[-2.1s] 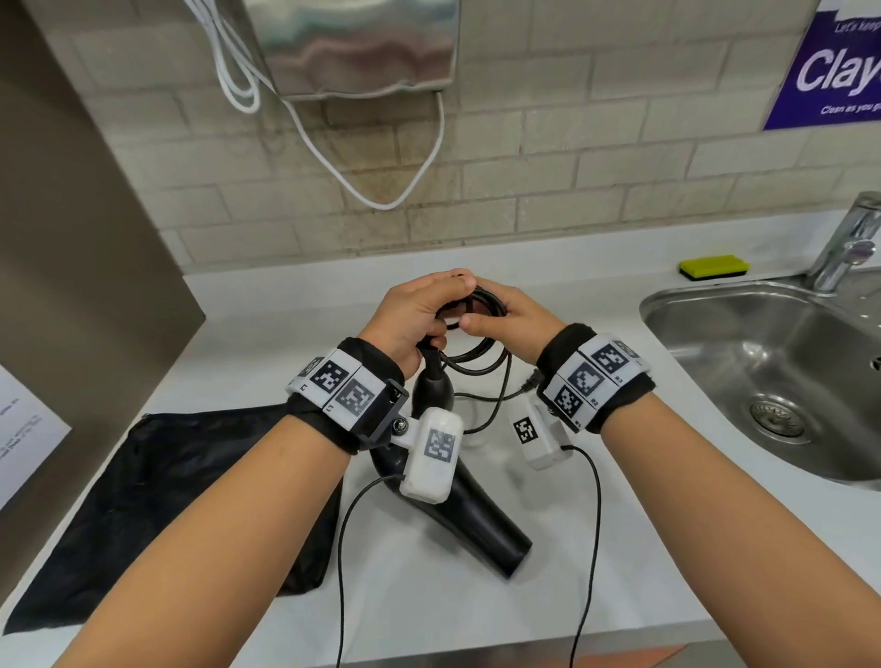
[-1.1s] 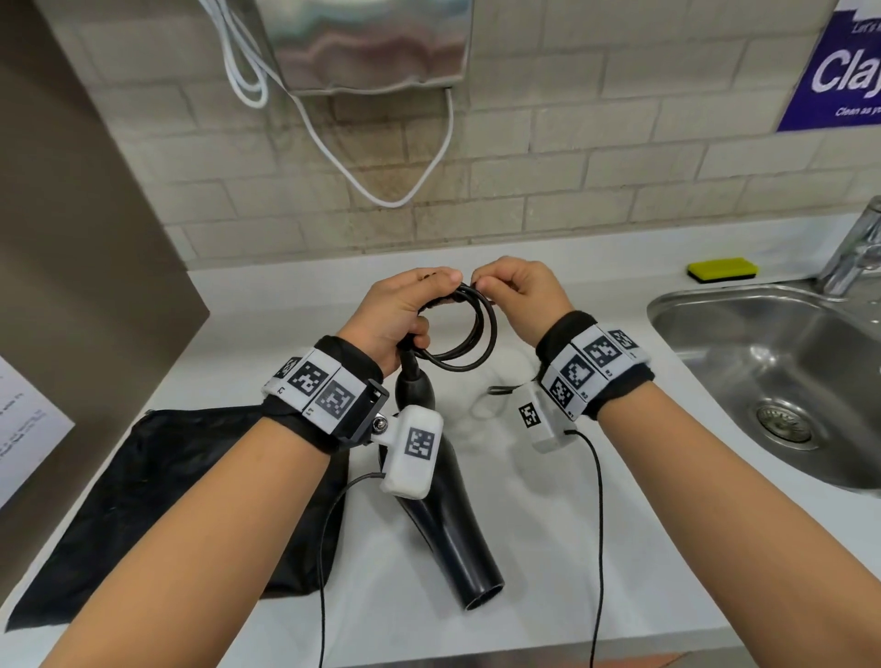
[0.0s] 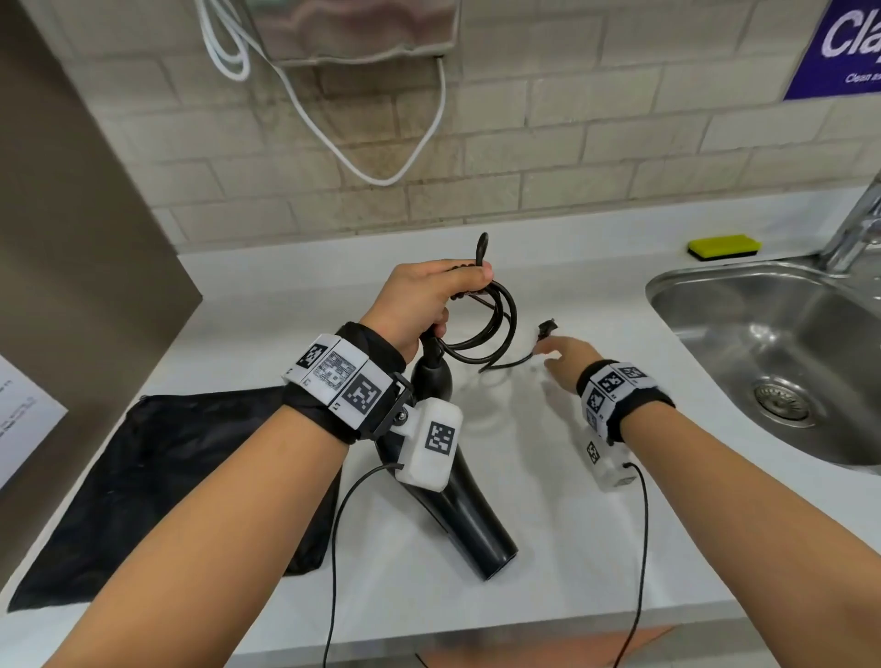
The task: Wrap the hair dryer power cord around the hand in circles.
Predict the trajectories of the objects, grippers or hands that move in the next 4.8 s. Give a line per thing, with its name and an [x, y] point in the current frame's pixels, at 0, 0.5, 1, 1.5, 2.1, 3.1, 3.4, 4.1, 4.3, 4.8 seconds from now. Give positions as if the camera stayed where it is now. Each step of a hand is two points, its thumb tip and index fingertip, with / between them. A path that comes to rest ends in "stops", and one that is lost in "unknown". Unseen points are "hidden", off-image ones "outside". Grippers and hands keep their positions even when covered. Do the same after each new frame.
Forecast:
black hair dryer with power cord: [449, 490] [450, 494] [458, 479] [464, 471] [459, 477] [455, 451] [453, 454] [452, 460] stops
left hand: [487, 273]/[491, 272] [486, 271]/[490, 272] [487, 258]/[486, 263] [457, 241]/[458, 252] [476, 253]/[477, 261] [442, 226]/[461, 238] [448, 227]/[464, 234] [450, 232]/[467, 242] [446, 240]/[465, 242] [448, 241]/[468, 236]
right hand: [550, 359]/[533, 351] [537, 386]/[525, 378] [538, 288]/[558, 277] [503, 272]/[550, 241] [482, 287]/[489, 257] [513, 358]/[508, 362] [451, 336]/[428, 313] [539, 336]/[534, 340] [529, 307]/[512, 280] [445, 345]/[424, 311]

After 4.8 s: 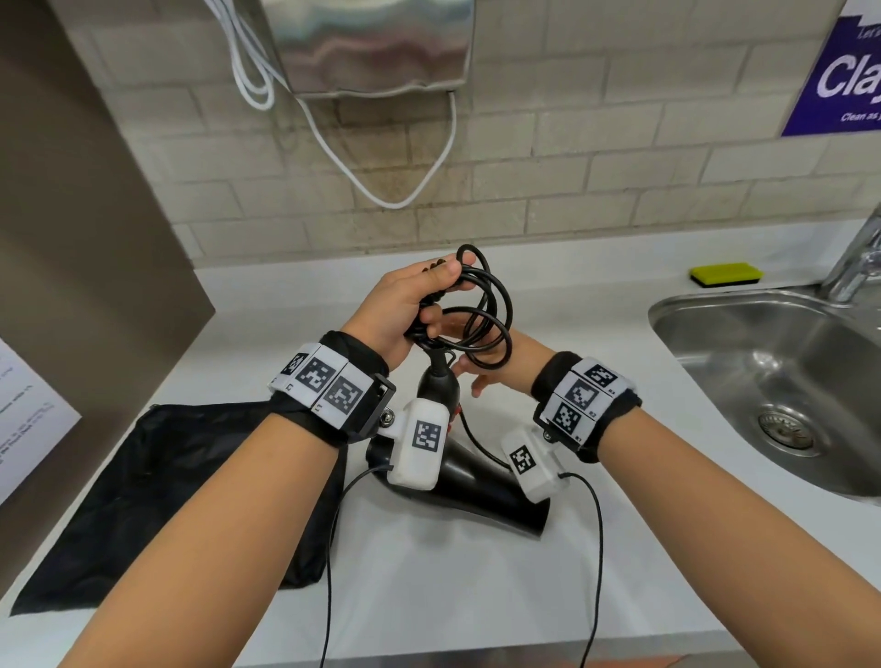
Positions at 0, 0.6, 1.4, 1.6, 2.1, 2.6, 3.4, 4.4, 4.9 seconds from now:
left hand: [455, 264]/[474, 260] [447, 258]/[465, 254] [447, 260]/[460, 250] [438, 255]/[449, 247] [452, 255]/[461, 241] [451, 247]/[453, 232] [440, 252]/[459, 245] [454, 265]/[472, 271] [465, 262]/[482, 269]
right hand: [449, 363]/[430, 330] [476, 319]/[467, 319] [495, 324]/[477, 317] [504, 282]/[488, 291] [492, 279]/[514, 262] [479, 273]/[478, 262] [458, 314]/[462, 295] [508, 306]/[502, 316] [480, 264]/[485, 272]

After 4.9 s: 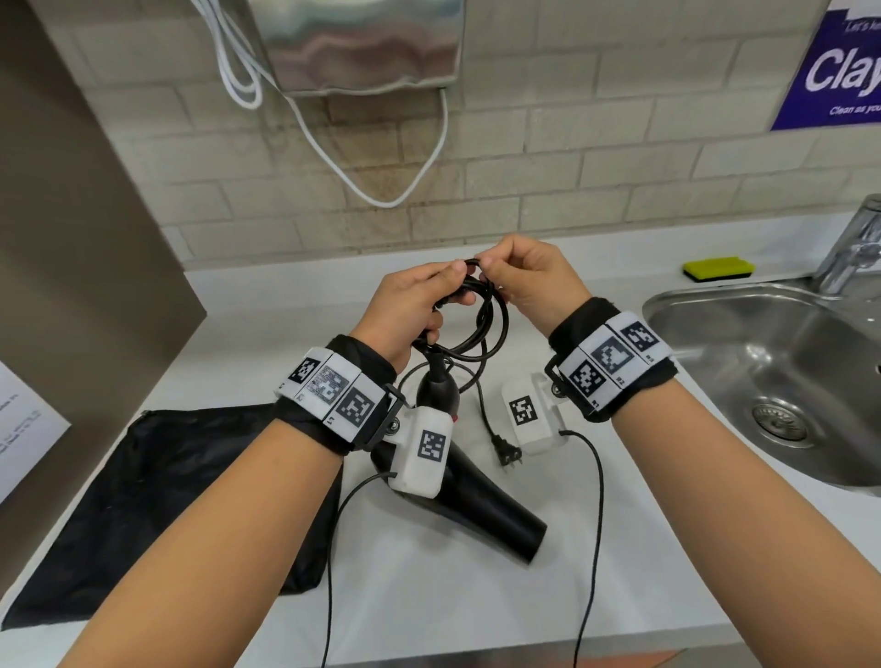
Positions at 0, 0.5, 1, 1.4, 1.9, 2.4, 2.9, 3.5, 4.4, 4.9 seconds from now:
left hand: [459, 260]/[477, 267] [465, 261]/[481, 280] [452, 270]/[464, 276] [490, 289]/[508, 286] [463, 271]/[474, 276] [470, 277]/[479, 268] [462, 275]/[471, 273] [455, 264]/[461, 266] [455, 259]/[469, 268] [441, 254]/[452, 256]
right hand: [475, 263]/[481, 271] [446, 308]/[488, 285] [485, 282]/[497, 327] [497, 226]/[506, 262] [545, 253]/[525, 280] [479, 432]/[517, 435] [505, 406]/[509, 410] [474, 323]/[495, 304] [534, 334]/[526, 347] [553, 361]/[530, 343]

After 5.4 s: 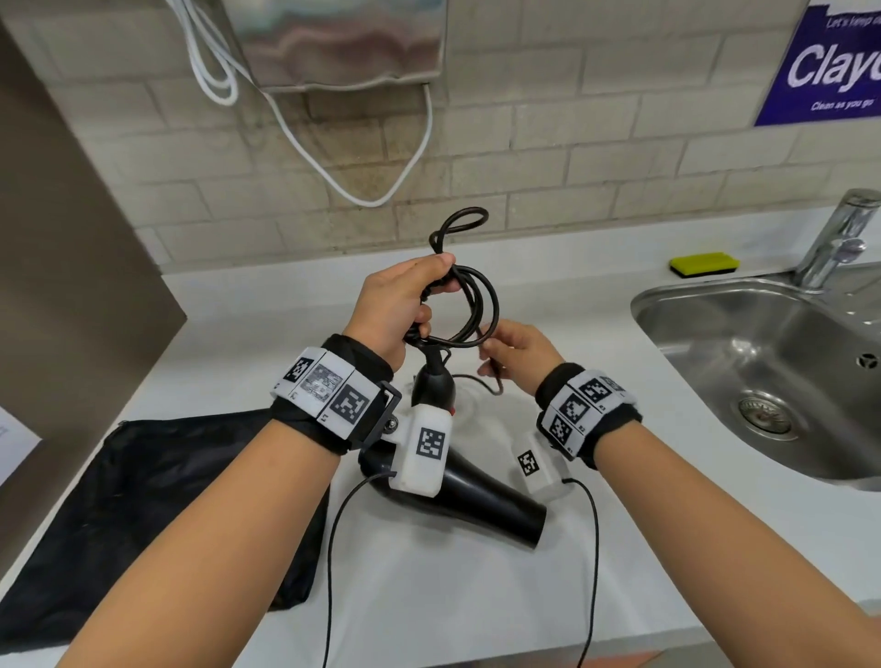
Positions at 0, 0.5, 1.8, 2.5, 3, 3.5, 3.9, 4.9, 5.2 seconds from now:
black hair dryer with power cord: [449, 485] [450, 484] [449, 485] [447, 492] [448, 494] [439, 495] [438, 500] [433, 504] [440, 501]
left hand: [446, 259]/[455, 264] [447, 261]/[460, 265] [454, 251]/[465, 268] [449, 258]/[454, 268] [448, 276]/[451, 273] [449, 279]/[448, 273] [454, 281]/[456, 280] [461, 283]/[465, 271] [462, 281]/[462, 255]
right hand: [486, 346]/[478, 349] [512, 321]/[497, 320] [448, 305]/[467, 307] [446, 325]/[443, 318] [500, 335]/[506, 360] [466, 364]/[434, 342] [490, 291]/[481, 306] [477, 183]/[460, 199] [492, 237]/[482, 262]

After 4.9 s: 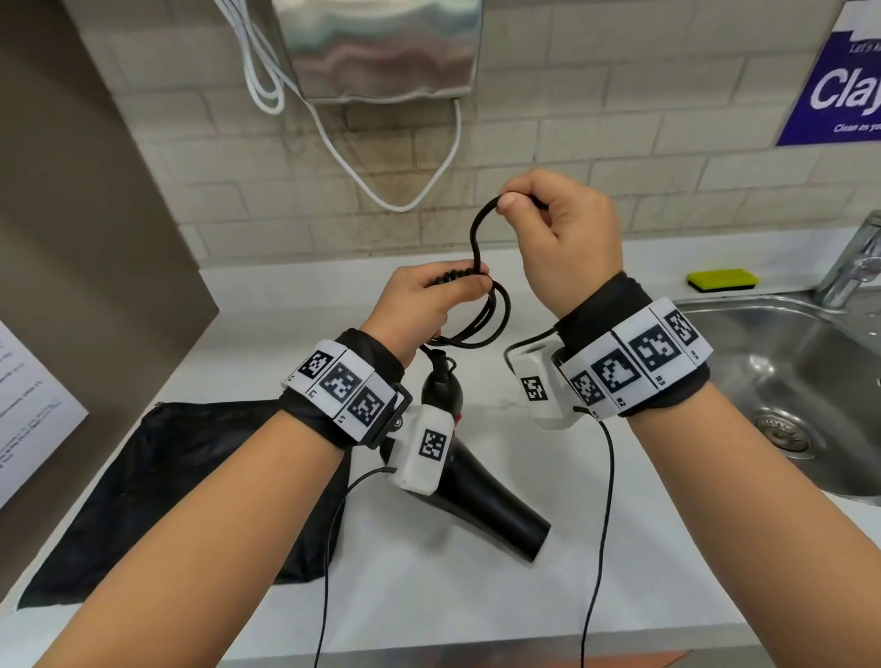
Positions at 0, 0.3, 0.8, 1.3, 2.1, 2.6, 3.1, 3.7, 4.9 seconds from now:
black hair dryer with power cord: [452, 482] [458, 480] [459, 484] [459, 486] [471, 466] stops
left hand: [485, 280]/[490, 269] [487, 280]/[488, 255] [486, 283]/[486, 269] [477, 272]/[479, 268] [464, 253]/[463, 258] [471, 259]/[478, 266] [470, 258]/[473, 263] [468, 254]/[469, 265] [478, 265]/[483, 274]
right hand: [506, 189]/[489, 203] [517, 238]/[507, 261] [532, 379]/[523, 361] [572, 412]/[571, 408] [560, 279]/[562, 268] [479, 296]/[488, 283] [501, 329]/[498, 333] [514, 355]/[503, 332] [458, 252]/[457, 259]

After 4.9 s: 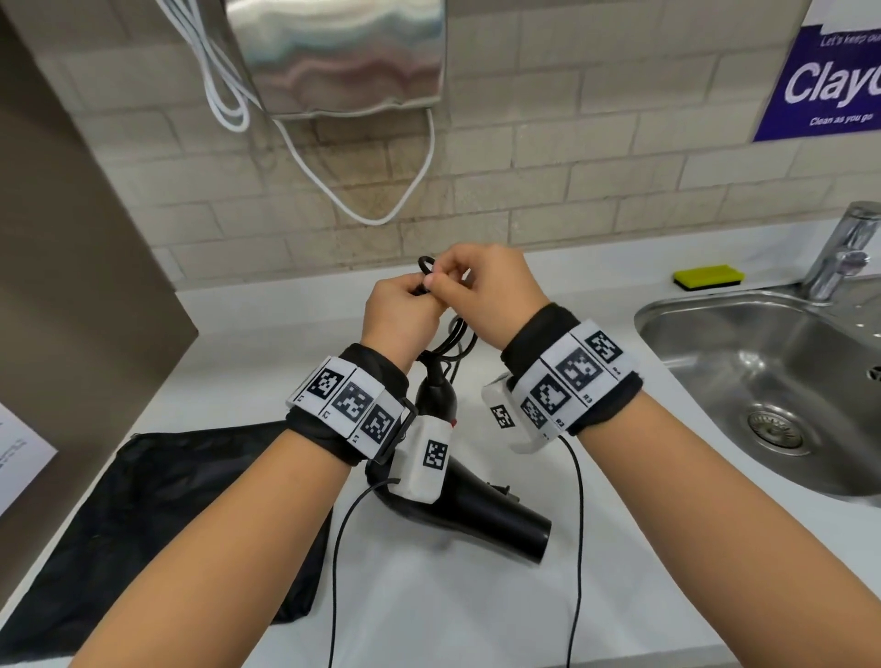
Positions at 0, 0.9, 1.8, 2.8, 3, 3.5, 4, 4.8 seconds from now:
left hand: [452, 282]/[457, 291] [458, 273]/[465, 267] [456, 269]/[460, 278] [452, 274]/[451, 266] [449, 263]/[451, 260] [471, 291]/[469, 279] [459, 277]/[464, 269] [463, 277]/[468, 273]
right hand: [429, 270]/[429, 277] [461, 268]/[444, 249] [463, 291]/[458, 321] [463, 296]/[453, 310] [469, 268]/[460, 278] [478, 237]/[469, 243] [509, 292]/[569, 253] [480, 429]/[471, 420]

